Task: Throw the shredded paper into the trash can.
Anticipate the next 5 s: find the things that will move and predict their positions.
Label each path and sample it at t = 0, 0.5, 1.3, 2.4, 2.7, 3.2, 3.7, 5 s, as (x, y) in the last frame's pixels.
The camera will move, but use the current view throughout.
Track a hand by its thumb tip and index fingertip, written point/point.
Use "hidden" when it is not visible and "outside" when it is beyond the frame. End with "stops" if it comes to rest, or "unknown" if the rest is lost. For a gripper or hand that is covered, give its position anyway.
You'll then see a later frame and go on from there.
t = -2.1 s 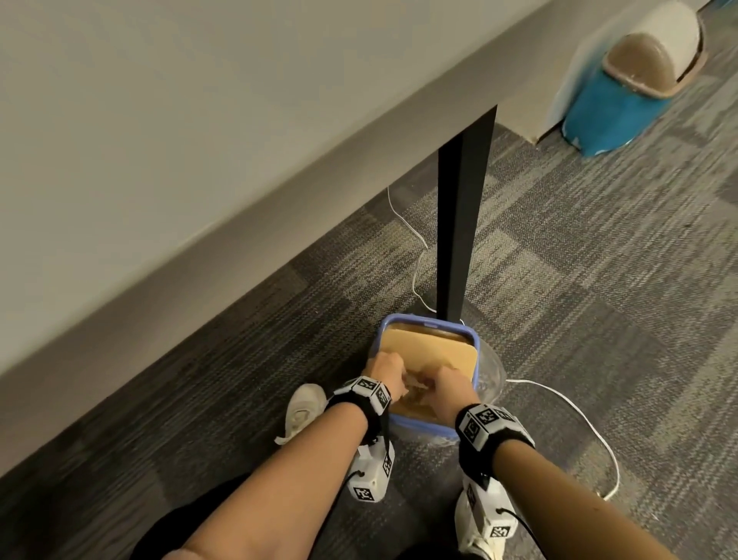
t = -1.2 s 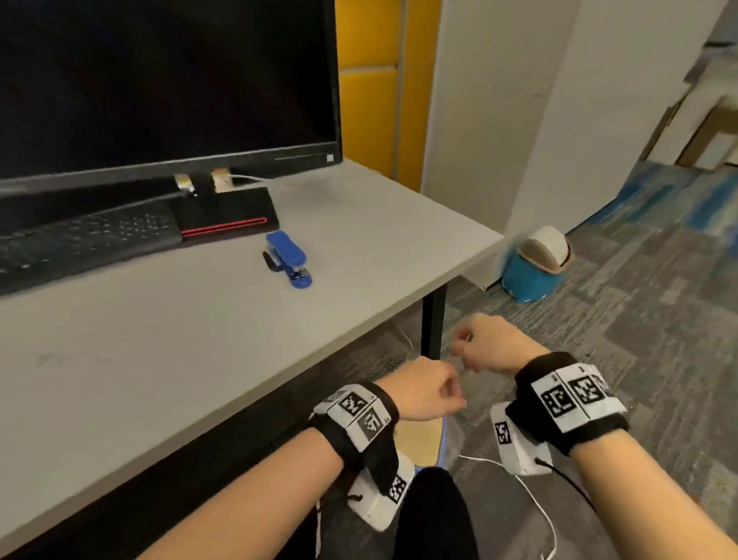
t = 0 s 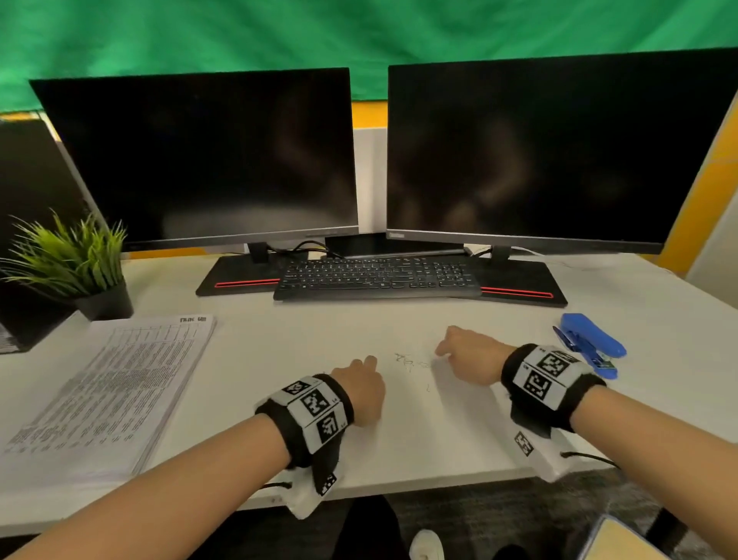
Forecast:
bunch of tiny thin shreds: (411, 363) (411, 363) (411, 363) (423, 378) (418, 381) hidden hidden hidden
left hand: (368, 397)/(366, 386) (380, 345)/(394, 350) (386, 351)/(390, 348) (386, 353)/(395, 351) (384, 350)/(392, 349) (381, 347)/(390, 349) (388, 357)/(397, 358) (425, 362)/(433, 368)
right hand: (455, 357)/(441, 357) (416, 387)/(424, 369) (440, 377)/(439, 374) (446, 379)/(414, 361) (425, 383)/(406, 372) (419, 376)/(414, 378) (422, 361)/(421, 361) (474, 341)/(472, 347)

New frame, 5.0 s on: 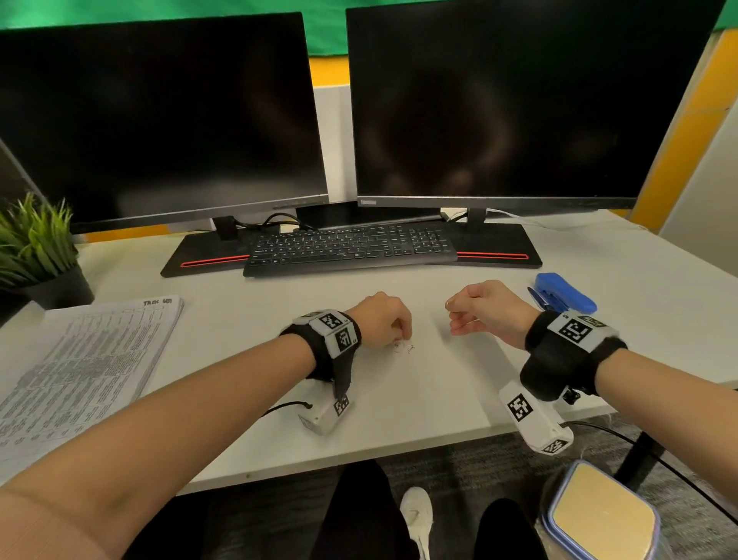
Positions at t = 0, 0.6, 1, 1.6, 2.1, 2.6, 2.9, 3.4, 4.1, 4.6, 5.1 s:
left hand: (400, 330)/(408, 336) (399, 348)/(403, 344) (397, 348)/(403, 344) (504, 297)/(508, 291) (722, 501)/(736, 506) (618, 498)/(623, 505) (605, 515)/(607, 523) (597, 511)/(606, 519) (641, 484)/(644, 487) outside (391, 310)/(391, 311)
right hand: (447, 307)/(445, 312) (456, 310)/(451, 313) (454, 312)/(449, 315) (555, 311)/(548, 311) outside (647, 516)/(651, 517) (619, 523)/(624, 536) (625, 537)/(608, 528) (666, 496)/(649, 491) outside (457, 347)/(436, 345)

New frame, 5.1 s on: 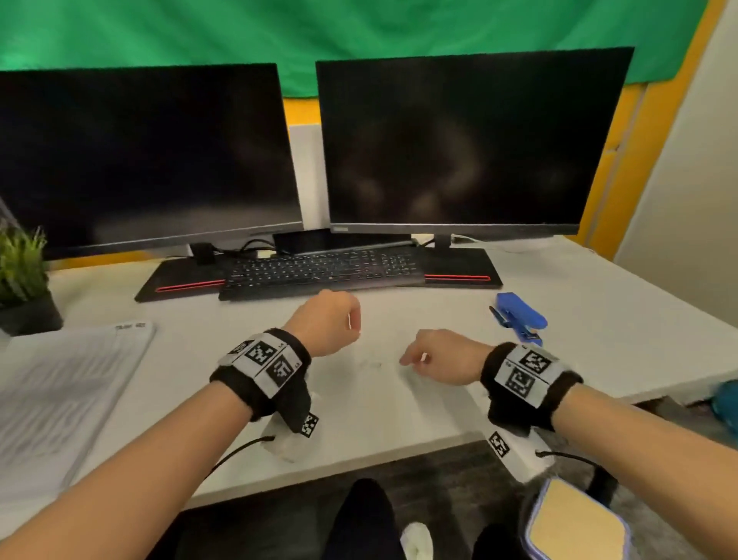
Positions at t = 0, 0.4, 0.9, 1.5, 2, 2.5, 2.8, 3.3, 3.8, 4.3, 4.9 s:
left hand: (357, 328)/(357, 329) (352, 371)/(356, 359) (349, 354)/(352, 349) (346, 350)/(349, 349) (343, 342)/(347, 345) (346, 342)/(348, 345) (347, 346)/(349, 349) (371, 358)/(357, 352) (365, 364)/(365, 364) (361, 363)/(367, 353) (357, 370)/(364, 362)
right hand: (418, 361)/(401, 361) (388, 359)/(376, 353) (371, 365)/(366, 366) (373, 359)/(373, 358) (375, 362)/(379, 366) (373, 368)/(372, 368) (369, 362)/(375, 366) (381, 362)/(386, 360) (383, 370)/(381, 374) (378, 367)/(381, 375) (384, 361)/(383, 361)

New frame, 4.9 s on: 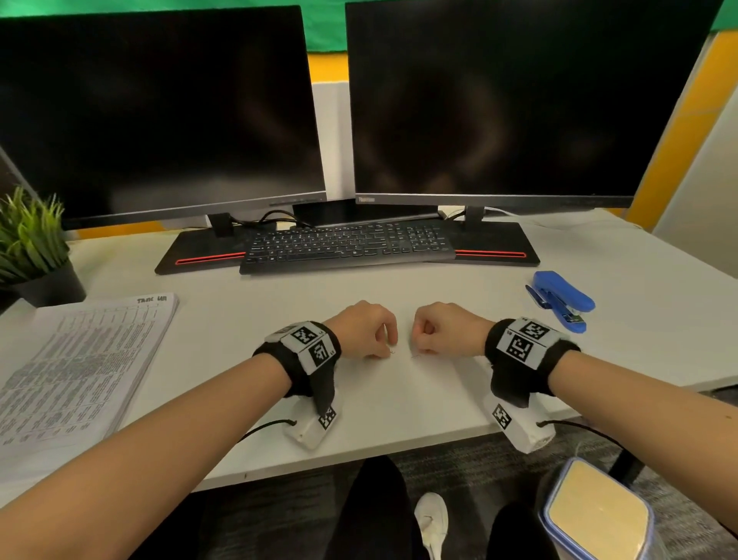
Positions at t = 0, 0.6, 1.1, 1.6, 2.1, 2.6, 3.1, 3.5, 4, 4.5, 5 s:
left hand: (389, 350)/(395, 342) (388, 347)/(389, 337) (390, 343)/(388, 338) (389, 330)/(387, 331) (384, 329)/(383, 327) (374, 333)/(377, 328) (382, 344)/(381, 339) (379, 334)/(378, 327) (381, 335)/(379, 337) (487, 303)/(486, 310) (690, 507)/(686, 512)
right hand: (418, 342)/(416, 342) (415, 341)/(412, 348) (405, 352)/(403, 345) (421, 334)/(420, 340) (424, 340)/(404, 339) (414, 336)/(416, 342) (416, 342)/(414, 339) (423, 346)/(408, 352) (413, 342)/(413, 348) (534, 302)/(525, 306) (721, 490)/(719, 491)

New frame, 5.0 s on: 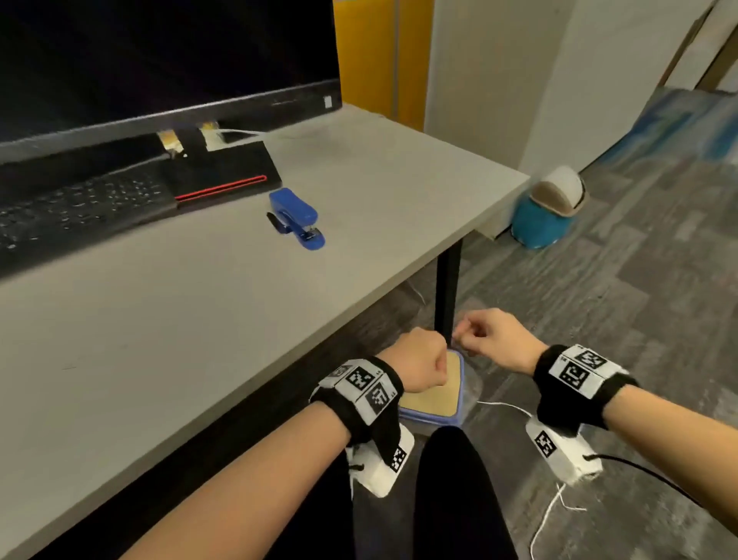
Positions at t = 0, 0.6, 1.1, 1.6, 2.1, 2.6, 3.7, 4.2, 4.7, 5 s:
yellow swing lid of the blue-rimmed trash can: (436, 390) (436, 390) (429, 377) stops
left hand: (439, 369)/(440, 372) (423, 384)/(420, 383) (421, 380)/(422, 385) (421, 381)/(420, 382) (474, 330)/(470, 329) (213, 267)/(201, 276) (49, 357)/(73, 357) (58, 349)/(73, 345) (61, 354)/(74, 343) (28, 359)/(40, 357)
right hand: (460, 339)/(457, 343) (443, 379)/(443, 385) (438, 390)/(435, 392) (437, 389)/(430, 386) (487, 300)/(486, 303) (237, 214)/(236, 218) (81, 344)/(94, 337) (101, 330)/(114, 331) (97, 344)/(109, 338) (97, 354)/(110, 353)

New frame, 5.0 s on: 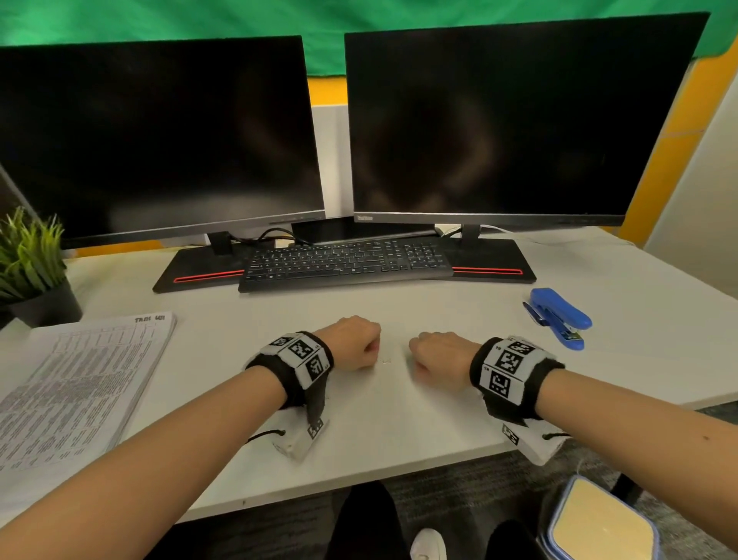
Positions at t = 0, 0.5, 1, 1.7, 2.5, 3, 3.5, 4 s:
left hand: (374, 349)/(372, 349) (384, 371)/(378, 375) (432, 467)/(398, 424) (442, 428)/(444, 430) (622, 481)/(622, 488) (599, 527)/(602, 530) (594, 527)/(592, 529) (587, 521)/(597, 531)
right hand: (416, 365)/(418, 367) (425, 345)/(429, 349) (435, 349)/(439, 353) (475, 377)/(467, 384) (657, 501)/(663, 505) (622, 536)/(633, 540) (607, 544)/(602, 544) (602, 542)/(597, 537)

